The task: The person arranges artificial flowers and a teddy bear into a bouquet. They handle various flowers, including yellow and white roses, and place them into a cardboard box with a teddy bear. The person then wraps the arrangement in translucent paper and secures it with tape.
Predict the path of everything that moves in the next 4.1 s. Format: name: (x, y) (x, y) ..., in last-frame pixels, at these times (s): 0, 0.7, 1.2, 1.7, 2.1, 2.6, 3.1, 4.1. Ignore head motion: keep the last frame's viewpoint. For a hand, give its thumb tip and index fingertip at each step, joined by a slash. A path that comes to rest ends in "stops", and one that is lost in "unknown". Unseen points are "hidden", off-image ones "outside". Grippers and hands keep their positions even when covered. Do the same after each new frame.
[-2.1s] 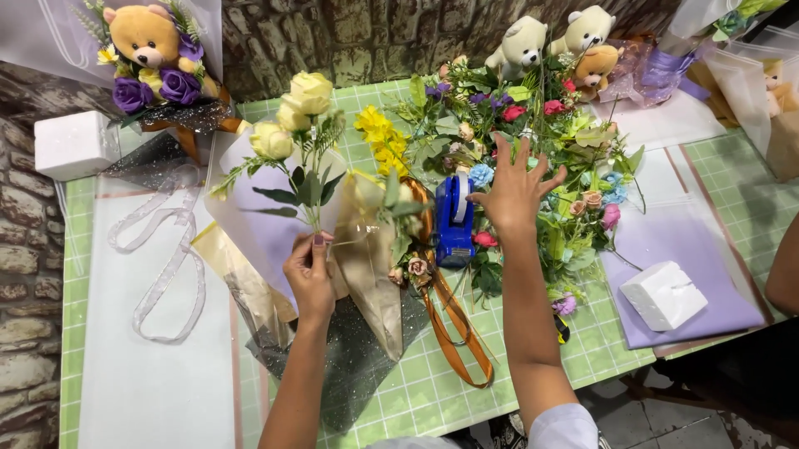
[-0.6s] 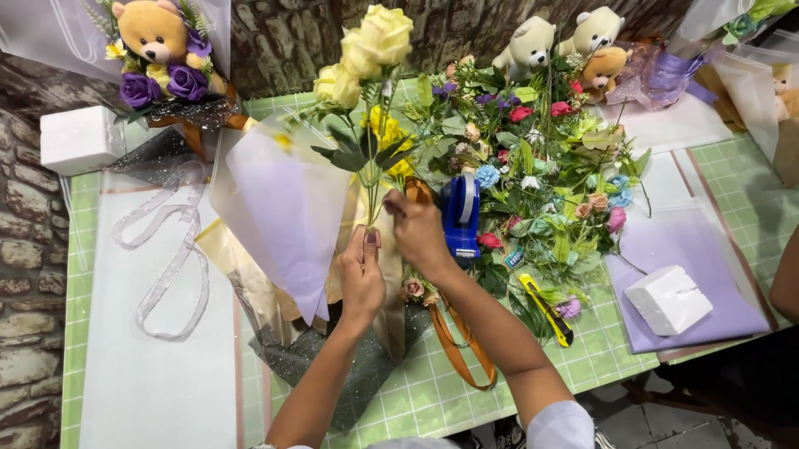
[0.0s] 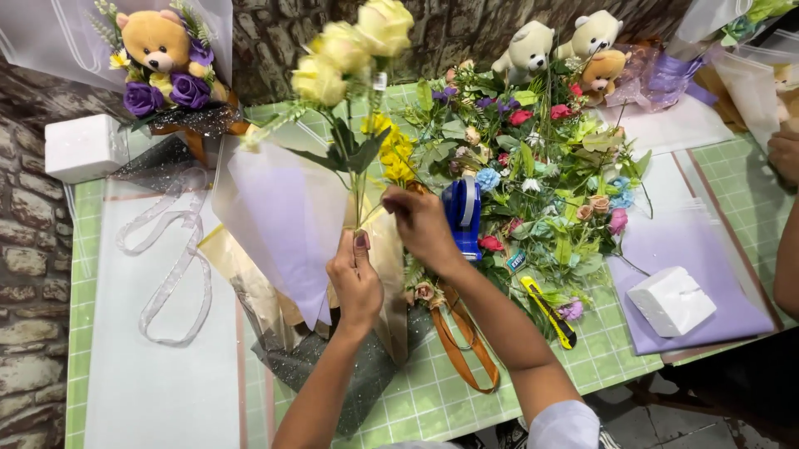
pale yellow rose bunch: (351, 106) (343, 106) (345, 109) (353, 134) (342, 147) (331, 120) (399, 147) (363, 134)
left hand: (358, 236)/(371, 255) (338, 215)/(347, 227) (342, 210)/(351, 226) (357, 247)/(367, 267) (326, 247)/(330, 254) (342, 236)/(355, 255) (382, 247)/(380, 248) (354, 241)/(369, 255)
right hand: (394, 211)/(382, 212) (375, 250)/(357, 247) (382, 246)/(356, 235) (369, 215)/(363, 219) (359, 270)/(365, 282) (380, 203)/(371, 203) (397, 244)/(384, 242) (367, 238)/(376, 224)

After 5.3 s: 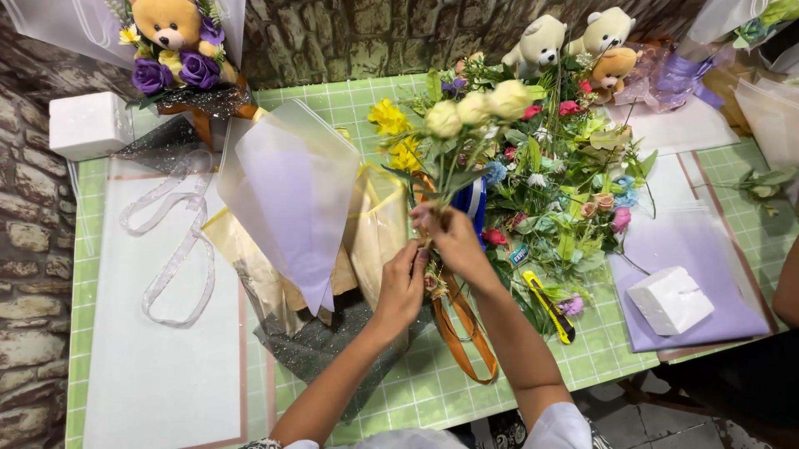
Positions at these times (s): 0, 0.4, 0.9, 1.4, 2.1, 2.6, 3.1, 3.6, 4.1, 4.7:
pale yellow rose bunch: (464, 137) (535, 92) (496, 95) stops
teddy bear bouquet in cardboard box with lilac wrap: (293, 206) (293, 206) (293, 206) (293, 206) (293, 206) (293, 206) (293, 206) (293, 206) (288, 209) (327, 238)
peach rose sprig: hidden hidden hidden hidden hidden (495, 116) (542, 126) (560, 137) (555, 155) (555, 155)
coral pink flower sprig: hidden hidden hidden hidden hidden hidden (481, 145) (441, 165) stops
left hand: (424, 250)/(437, 247) (295, 237)/(296, 225) (341, 247)/(327, 223) (344, 244)/(329, 221) (344, 244)/(329, 221) (344, 244)/(330, 222) (343, 246)/(329, 223) (343, 248)/(328, 225) (296, 257)/(262, 247) (329, 283)/(307, 267)
right hand: (424, 220)/(412, 212) (539, 175)/(556, 163) (500, 223)/(497, 224) (478, 134)/(484, 113) (509, 119)/(508, 121) (483, 127)/(483, 120) (549, 111)/(549, 93) (550, 145)/(556, 125) (329, 263)/(343, 232) (357, 299)/(380, 256)

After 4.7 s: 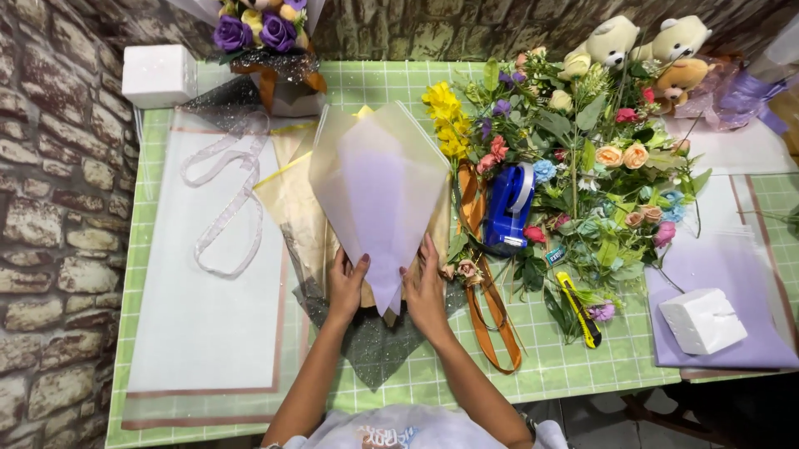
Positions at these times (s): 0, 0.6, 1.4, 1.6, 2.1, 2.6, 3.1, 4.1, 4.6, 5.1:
teddy bear bouquet in cardboard box with lilac wrap: (378, 210) (377, 188) (374, 178) (379, 177) (358, 179) (357, 188) (373, 190) (394, 181) (400, 181) (405, 177)
folded gold wrapping sheet with yellow border: (436, 237) (436, 237) (436, 237) (436, 237) (436, 237) (425, 225) (481, 184) (340, 196) (335, 172) (336, 159)
left hand: (372, 254)/(350, 236) (367, 222)/(366, 193) (328, 223)/(319, 203) (360, 224)/(345, 201) (361, 232)/(317, 211) (358, 245)/(324, 227) (373, 254)/(334, 237) (369, 250)/(352, 226) (348, 250)/(352, 228) (349, 248)/(316, 224)
right hand: (402, 272)/(429, 233) (399, 242)/(404, 207) (439, 246)/(435, 223) (415, 248)/(411, 223) (405, 253)/(403, 225) (424, 229)/(425, 213) (463, 227)/(477, 195) (364, 256)/(363, 222) (344, 228)/(337, 201) (366, 216)/(355, 189)

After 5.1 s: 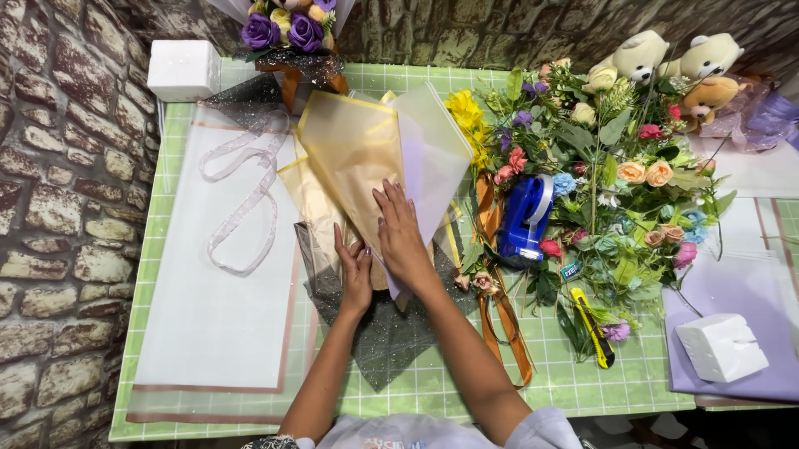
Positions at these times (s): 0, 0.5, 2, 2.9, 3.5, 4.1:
folded gold wrapping sheet with yellow border: (358, 165) (371, 171) (363, 166) (372, 170) (370, 170) (387, 163)
left hand: (363, 253)/(331, 227) (375, 238)/(360, 208) (369, 235)/(355, 209) (370, 233)/(367, 205) (372, 236)/(361, 207) (401, 235)/(380, 221)
right hand: (382, 222)/(373, 194) (375, 226)/(381, 194) (374, 225)/(371, 193) (382, 224)/(375, 196) (389, 224)/(387, 189) (402, 218)/(400, 204)

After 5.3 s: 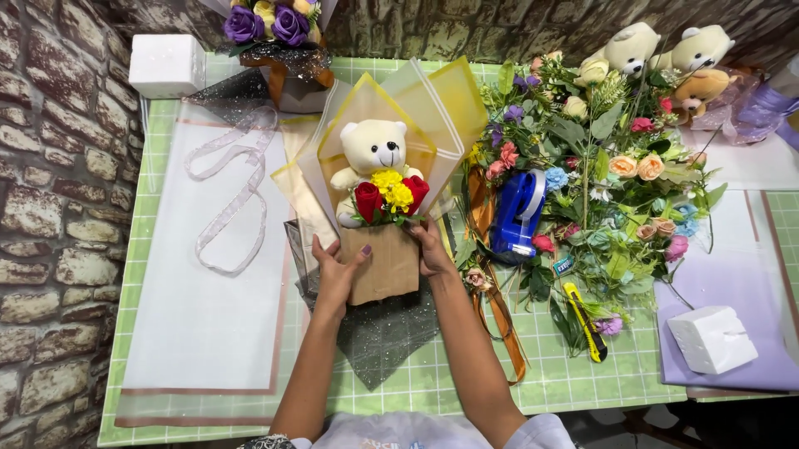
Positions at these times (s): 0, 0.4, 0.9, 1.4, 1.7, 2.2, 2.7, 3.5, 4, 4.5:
teddy bear bouquet in cardboard box with lilac wrap: (380, 200) (379, 205) (379, 204) (378, 206) (378, 203) (373, 190) (353, 133) (321, 175) stops
folded gold wrapping sheet with yellow border: (459, 106) (454, 112) (458, 111) (454, 110) (450, 111) (436, 91) (284, 168) (289, 237) stops
left hand: (370, 246)/(313, 236) (367, 261)/(341, 229) (361, 268)/(340, 238) (365, 266)/(346, 237) (359, 265)/(342, 239) (367, 249)/(348, 220) (290, 268)/(257, 263) (367, 206)/(367, 177) (362, 216)/(361, 192) (355, 229)/(367, 198)
right hand: (407, 222)/(410, 208) (407, 230)/(410, 211) (400, 242)/(410, 218) (394, 262)/(406, 225) (393, 261)/(405, 224) (387, 241)/(402, 214) (391, 204)/(373, 166) (389, 256)/(367, 209) (378, 259)/(364, 211) (375, 258)/(367, 214)

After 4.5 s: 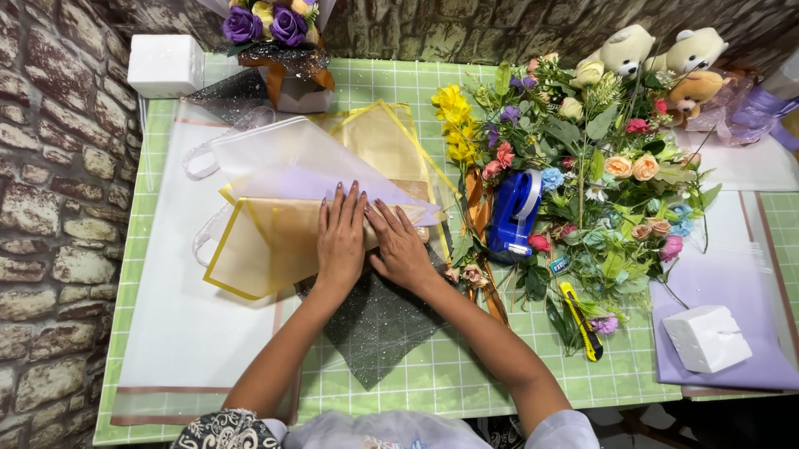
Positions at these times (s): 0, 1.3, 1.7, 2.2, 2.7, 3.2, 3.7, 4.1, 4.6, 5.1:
left hand: (353, 228)/(365, 197) (373, 202)/(381, 178) (374, 201)/(381, 178) stops
right hand: (373, 257)/(365, 213) (471, 224)/(474, 208) (522, 236)/(520, 231) (533, 243)/(525, 242) (517, 265)/(511, 268) (486, 241)/(481, 237) (404, 216)/(438, 180) (399, 215)/(432, 182) (400, 213)/(429, 188) (398, 224)/(430, 195)

